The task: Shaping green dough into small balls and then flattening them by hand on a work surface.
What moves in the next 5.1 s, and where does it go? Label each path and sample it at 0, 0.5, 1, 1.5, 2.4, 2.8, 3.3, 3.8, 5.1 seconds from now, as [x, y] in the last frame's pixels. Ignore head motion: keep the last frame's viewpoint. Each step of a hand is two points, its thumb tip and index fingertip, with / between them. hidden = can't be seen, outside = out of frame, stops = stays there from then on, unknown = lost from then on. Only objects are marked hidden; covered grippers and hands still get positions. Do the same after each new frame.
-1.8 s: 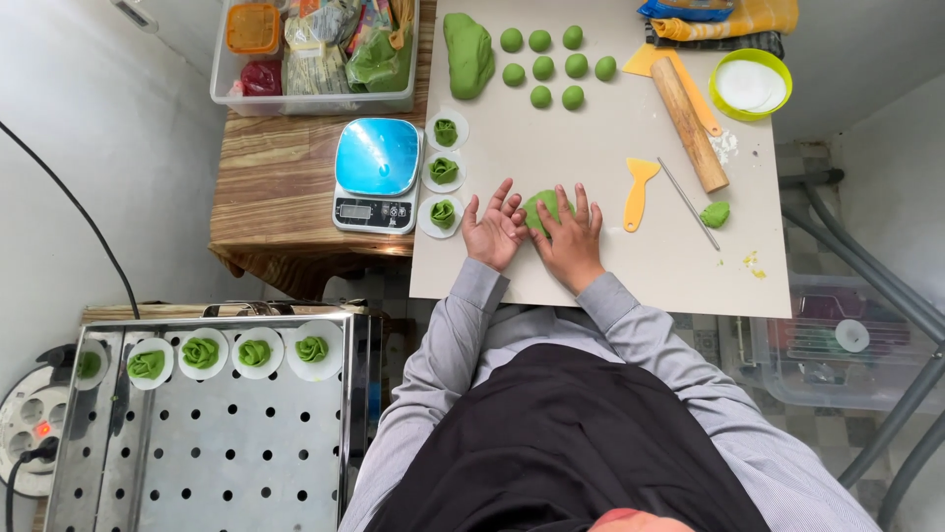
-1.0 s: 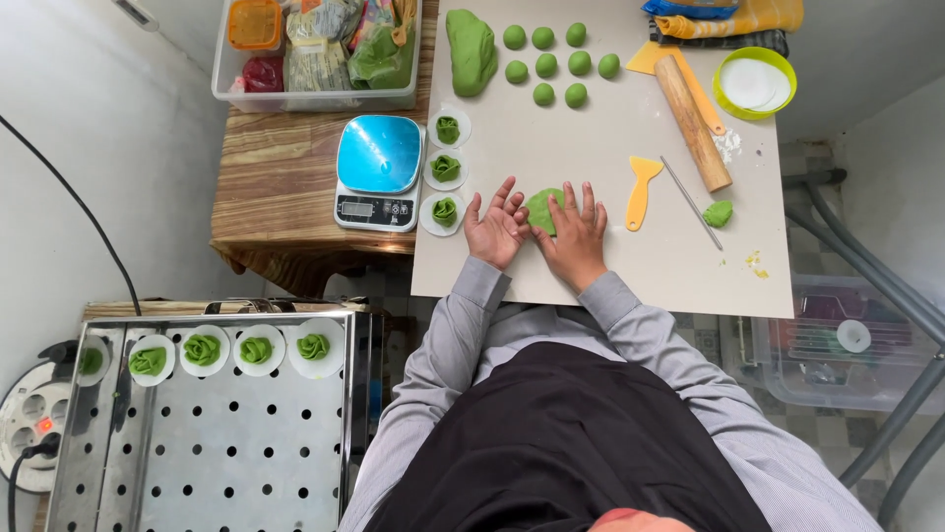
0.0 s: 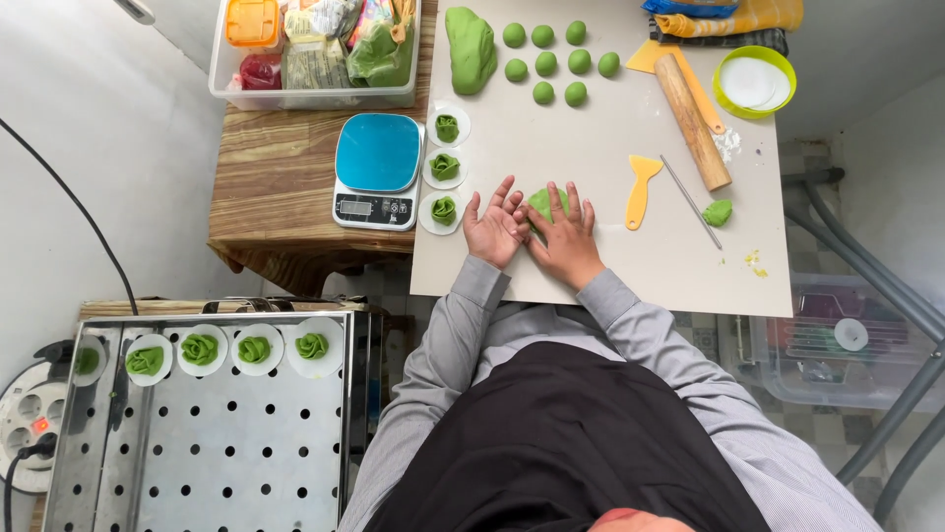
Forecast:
right hand: [526, 240]/[524, 208] [530, 235]/[537, 200] [530, 229]/[544, 197] [530, 226]/[550, 194] [530, 225]/[563, 192] [530, 223]/[562, 190] [525, 238]/[530, 198] stops

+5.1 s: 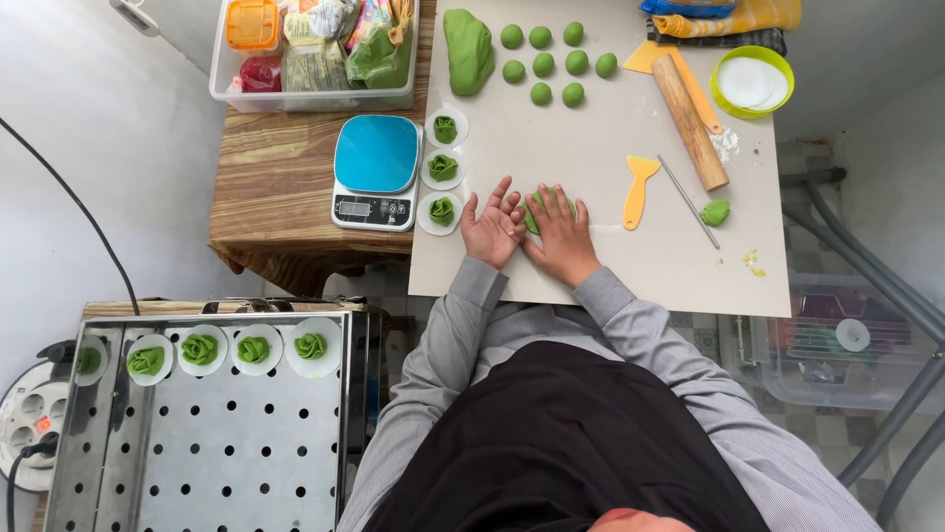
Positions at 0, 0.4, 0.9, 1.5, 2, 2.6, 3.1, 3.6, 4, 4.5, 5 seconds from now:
left hand: [472, 195]/[509, 179] [473, 196]/[510, 179] [473, 195]/[510, 179] [472, 195]/[509, 178] [472, 194]/[509, 177] [472, 195]/[509, 179] [476, 194]/[513, 179] [506, 191]/[531, 185] [536, 207]/[543, 197] [574, 246]/[558, 203] [575, 241]/[557, 204]
right hand: [522, 240]/[527, 199] [523, 240]/[530, 193] [523, 239]/[532, 195] [523, 238]/[533, 194] [522, 239]/[521, 209] [525, 250]/[529, 215] [528, 262]/[538, 220] [544, 255]/[555, 209] [548, 247]/[558, 208] [563, 251]/[558, 208] [564, 249]/[559, 207]

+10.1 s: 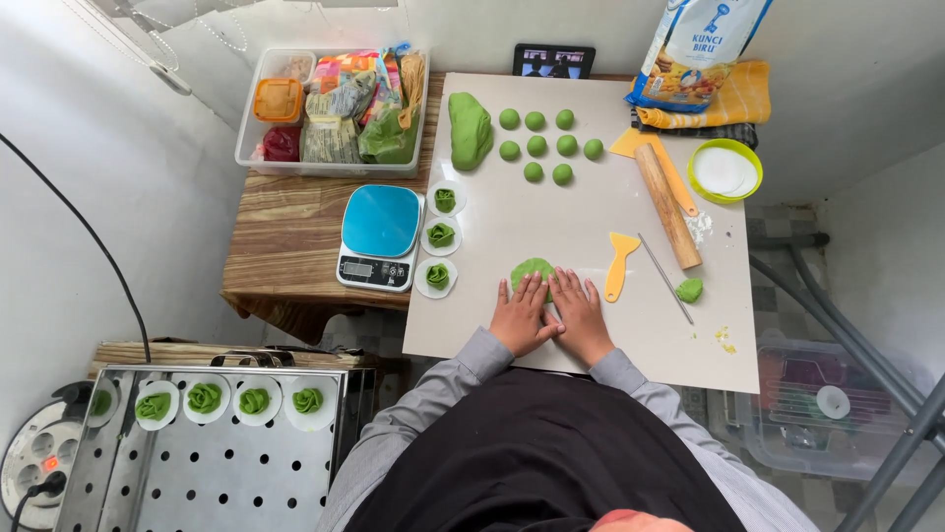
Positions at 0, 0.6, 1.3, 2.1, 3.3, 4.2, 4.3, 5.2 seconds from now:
left hand: [566, 330]/[545, 285] [568, 329]/[548, 277] [563, 333]/[549, 288] [565, 333]/[549, 291] [549, 327]/[543, 306] [555, 329]/[544, 303] [555, 328]/[544, 302] [557, 329]/[545, 288]

